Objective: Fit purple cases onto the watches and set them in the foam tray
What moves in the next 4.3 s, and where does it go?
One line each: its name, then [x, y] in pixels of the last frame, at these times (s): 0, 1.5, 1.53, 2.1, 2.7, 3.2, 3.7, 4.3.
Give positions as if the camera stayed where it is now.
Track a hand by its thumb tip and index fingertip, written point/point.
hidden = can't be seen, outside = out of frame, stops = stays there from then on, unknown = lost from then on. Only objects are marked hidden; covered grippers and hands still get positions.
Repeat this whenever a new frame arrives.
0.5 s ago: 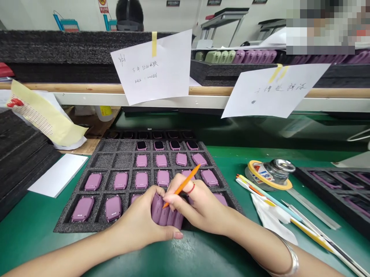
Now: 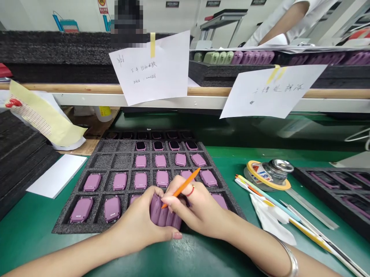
stack of purple watch cases: [165, 213] [162, 208] [162, 207] [157, 208] [153, 201] [158, 205] stops
orange plastic pry stick: [181, 188] [189, 188] [195, 183] [173, 209] [177, 201] [365, 161] [342, 165] [323, 167]
left hand: [180, 235]/[167, 204] [179, 227]/[161, 198] [178, 226]/[160, 197] [157, 190]/[164, 183] [170, 213]/[160, 180] [179, 221]/[165, 184] [180, 218]/[164, 181] [180, 220]/[162, 182]
right hand: [163, 200]/[166, 208] [169, 193]/[169, 203] [173, 187]/[169, 195] [155, 220]/[147, 196] [158, 222]/[150, 184] [315, 149]/[296, 157] unknown

